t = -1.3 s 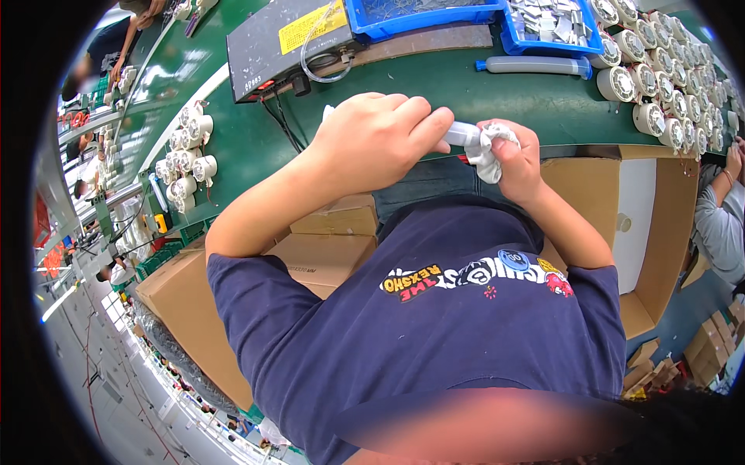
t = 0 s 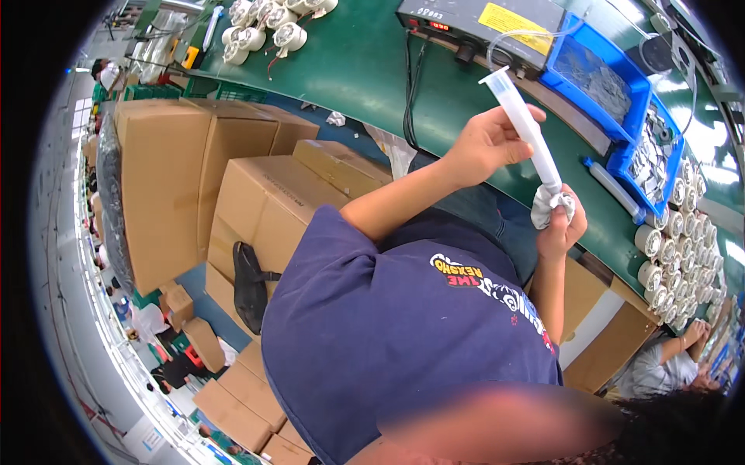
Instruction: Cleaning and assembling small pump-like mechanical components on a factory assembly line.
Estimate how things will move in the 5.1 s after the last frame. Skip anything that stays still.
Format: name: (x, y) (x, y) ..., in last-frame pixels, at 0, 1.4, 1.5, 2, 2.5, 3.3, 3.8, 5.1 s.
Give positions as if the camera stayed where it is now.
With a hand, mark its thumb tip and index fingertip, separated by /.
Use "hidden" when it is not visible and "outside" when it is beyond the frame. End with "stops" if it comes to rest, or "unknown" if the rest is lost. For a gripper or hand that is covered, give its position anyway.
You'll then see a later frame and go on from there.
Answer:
empty translucent syringe barrel: (524, 126) (191, 287) (200, 285) (240, 258) hidden hidden hidden hidden
syringe of grey paste: (613, 188) (613, 188) (613, 188) (613, 188) (613, 188) (613, 188) (613, 188) (600, 203)
crumpled white cloth: (551, 206) (556, 165) (561, 166) (559, 165) (561, 172) (543, 184) (548, 185) (561, 176)
small blue tip cap: (587, 163) (587, 163) (587, 163) (587, 163) (587, 163) (587, 163) (587, 163) (562, 196)
left hand: (520, 147)/(528, 107) (192, 278)/(194, 280) (202, 280)/(202, 284) (242, 270)/(243, 263) (243, 255)/(247, 255) (244, 238)/(256, 251) (230, 205)/(228, 205) (527, 223)/(546, 216)
right hand: (553, 200)/(547, 189) (570, 160)/(563, 148) (572, 159)/(565, 148) (572, 159)/(569, 148) (572, 169)/(567, 159) (545, 185)/(547, 187) (546, 184)/(546, 188) (588, 204)/(599, 199)

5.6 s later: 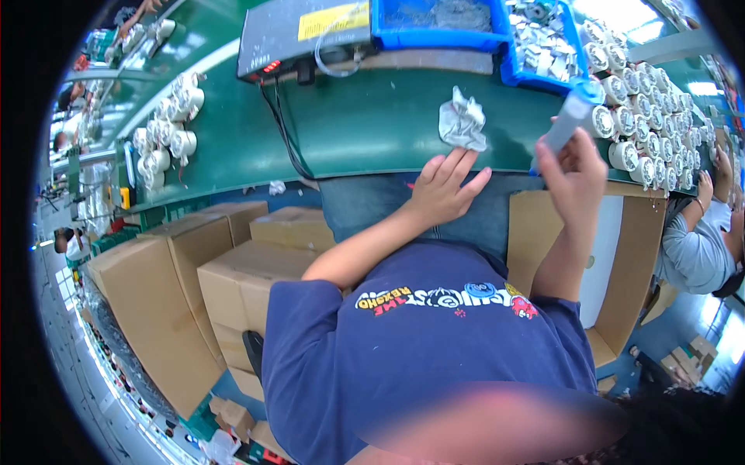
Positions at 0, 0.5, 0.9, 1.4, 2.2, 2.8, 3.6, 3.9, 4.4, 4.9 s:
syringe of grey paste: (562, 130) (584, 131) (461, 183) (456, 222) (342, 168) (292, 193) (253, 220) (239, 243) (218, 312) (230, 258)
large blue end cap: (588, 92) (619, 124) (423, 177) (449, 229) (402, 230) hidden hidden hidden (226, 371) hidden
small blue tip cap: (534, 172) (530, 141) hidden hidden hidden hidden (246, 278) (220, 326) (232, 379) hidden
left hand: (471, 185)/(485, 169) (475, 184)/(491, 170) (479, 188)/(476, 158) (463, 245)/(460, 243) (314, 153)/(318, 151) (288, 205)/(281, 189) (260, 234)/(250, 215) (238, 255)/(236, 240) (215, 329)/(208, 312) (234, 276)/(222, 256)
right hand: (549, 150)/(560, 135) (552, 125)/(560, 121) (477, 194)/(489, 172) (443, 236)/(444, 192) (422, 180)/(418, 212) (330, 202)/(357, 193) (298, 218)/(311, 213) (292, 206)/(296, 198) (264, 211)/(264, 211) (345, 179)/(338, 179)

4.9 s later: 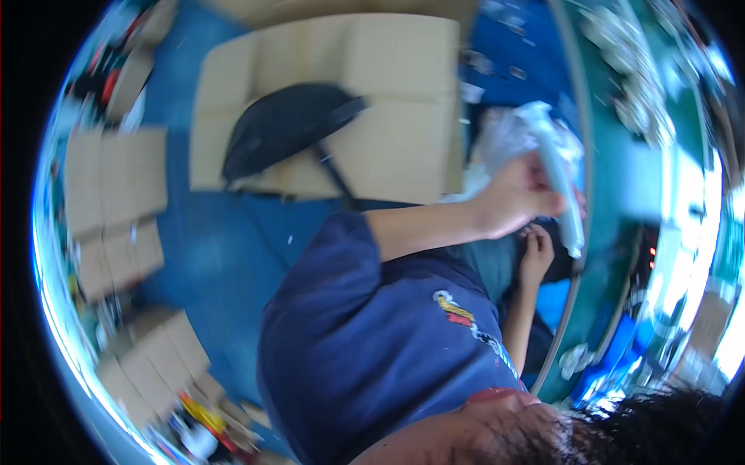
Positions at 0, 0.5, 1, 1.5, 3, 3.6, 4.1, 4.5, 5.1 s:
syringe of grey paste: (558, 180) (608, 289) (612, 303) (618, 314) (609, 316) (616, 318) (606, 317) (600, 324) (593, 315)
crumpled white cloth: (575, 360) (575, 360) (580, 345) (598, 359) (595, 354) (589, 365) (589, 367) (571, 371) (577, 368)
left hand: (561, 211)/(566, 174) (606, 294)/(619, 271) (611, 311)/(621, 292) (614, 322)/(625, 305) (604, 326)/(615, 312) (612, 328)/(624, 307) (597, 331)/(615, 309) (593, 333)/(610, 314) (597, 316)/(601, 306)
right hand: (532, 234)/(531, 225) (546, 380)/(555, 379) (578, 341)/(583, 342) (594, 354)/(596, 350) (588, 348)/(596, 345) (583, 354)/(594, 355) (582, 358)/(594, 356) (577, 362)/(591, 360) (567, 362)/(583, 370)

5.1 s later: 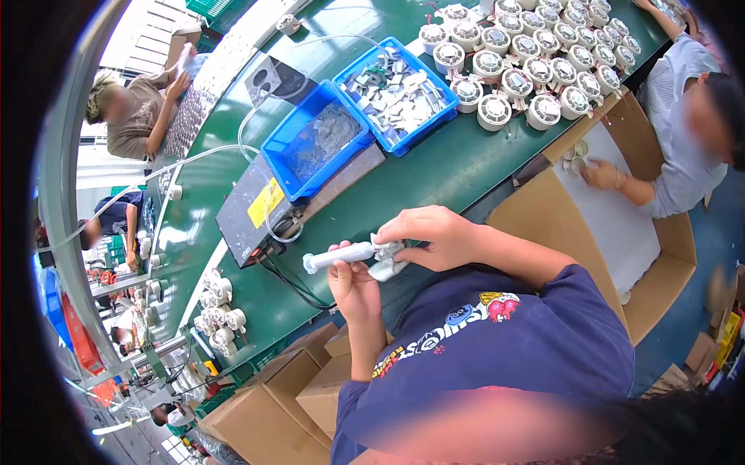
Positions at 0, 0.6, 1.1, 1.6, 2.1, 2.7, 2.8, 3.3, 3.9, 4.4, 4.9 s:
syringe of grey paste: (343, 255) (336, 259) (333, 281) (330, 254) (339, 252) (325, 268) (324, 254) (345, 241) (329, 272) (350, 243) (329, 226)
crumpled white cloth: (388, 256) (382, 245) (393, 243) (388, 206) (380, 246) (390, 242) (377, 244) (397, 257) (387, 230) (404, 248) (437, 182)
pink dispensing needle: hidden hidden hidden (384, 224) hidden hidden hidden hidden hidden hidden (396, 201)
left hand: (336, 266)/(331, 248) (340, 263)/(331, 247) (359, 280)/(330, 265) (339, 261)/(318, 247) (346, 256)/(330, 240) (351, 267)/(322, 256) (335, 259)/(316, 247) (353, 246)/(346, 232) (347, 262)/(328, 246) (353, 243)/(355, 232) (358, 225)/(341, 212)
right hand: (399, 256)/(383, 243) (393, 234)/(392, 224) (390, 236)/(393, 241) (411, 203)/(409, 208) (398, 242)/(393, 235) (389, 229)/(380, 234) (390, 241)/(386, 241) (403, 243)/(415, 238) (383, 226)/(389, 239) (408, 246)/(418, 243) (438, 199)/(429, 197)

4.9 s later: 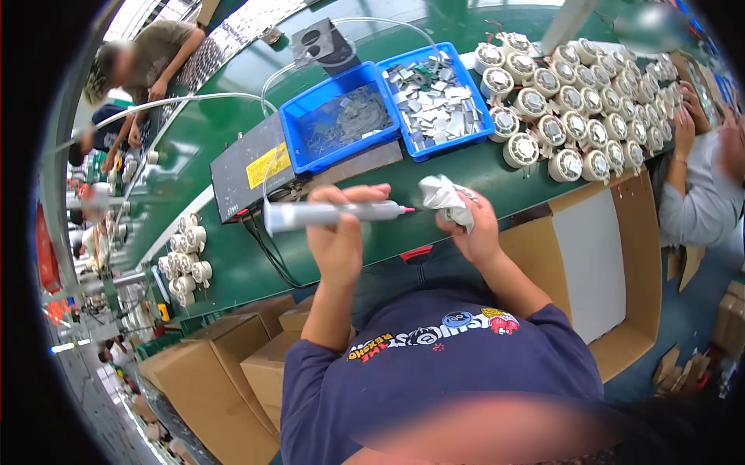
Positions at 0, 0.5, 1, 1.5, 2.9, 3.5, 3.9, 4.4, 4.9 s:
syringe of grey paste: (334, 214) (310, 181) (329, 200) (378, 113) (392, 58) (357, 77) (341, 83) (321, 166) (307, 104)
crumpled white cloth: (447, 200) (414, 184) stops
pink dispensing needle: (409, 210) (378, 179) hidden hidden hidden hidden hidden hidden hidden
clear air hose with green adapter: (428, 37) (428, 37) (432, 40) outside (403, 25) (325, 43) (307, 56) (328, 127) (296, 91)
left hand: (365, 223)/(349, 203) (319, 177)/(315, 161) (362, 205)/(349, 180) (378, 141)/(375, 108) (390, 82)/(383, 53) (379, 96)/(358, 65) (364, 98)/(345, 76) (344, 180)/(358, 173) (346, 114)/(338, 101)
right hand: (443, 215)/(433, 210) (479, 168)/(475, 156) (434, 42)/(448, 35) outside/(446, 6) outside outside/(321, 75) (317, 10)/(299, 74) (345, 126)/(322, 95) (304, 119)/(285, 83)

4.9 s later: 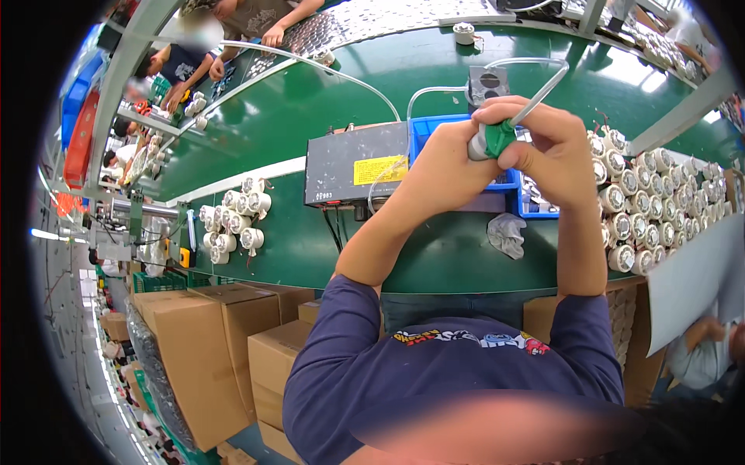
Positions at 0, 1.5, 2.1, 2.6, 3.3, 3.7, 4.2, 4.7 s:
syringe of grey paste: (480, 144) outside (467, 57) hidden hidden hidden hidden hidden
crumpled white cloth: (506, 235) (506, 235) (504, 240) (519, 266) (491, 232) (455, 226) (342, 241) (540, 250)
clear air hose with green adapter: (499, 138) outside hidden hidden hidden hidden hidden hidden
left hand: (500, 165)/(495, 150) outside (488, 9)/(483, 18) (492, 9)/(487, 13) (342, 281)/(341, 277) (275, 258)/(277, 255) (276, 250)/(280, 247) (270, 255)/(272, 253)
right hand: (490, 162)/(482, 121) (506, 209)/(503, 190) (475, 270)/(480, 257) (525, 274)/(525, 266) (461, 275)/(478, 237) (432, 268)/(452, 227) (338, 291)/(342, 255) (502, 283)/(529, 257)

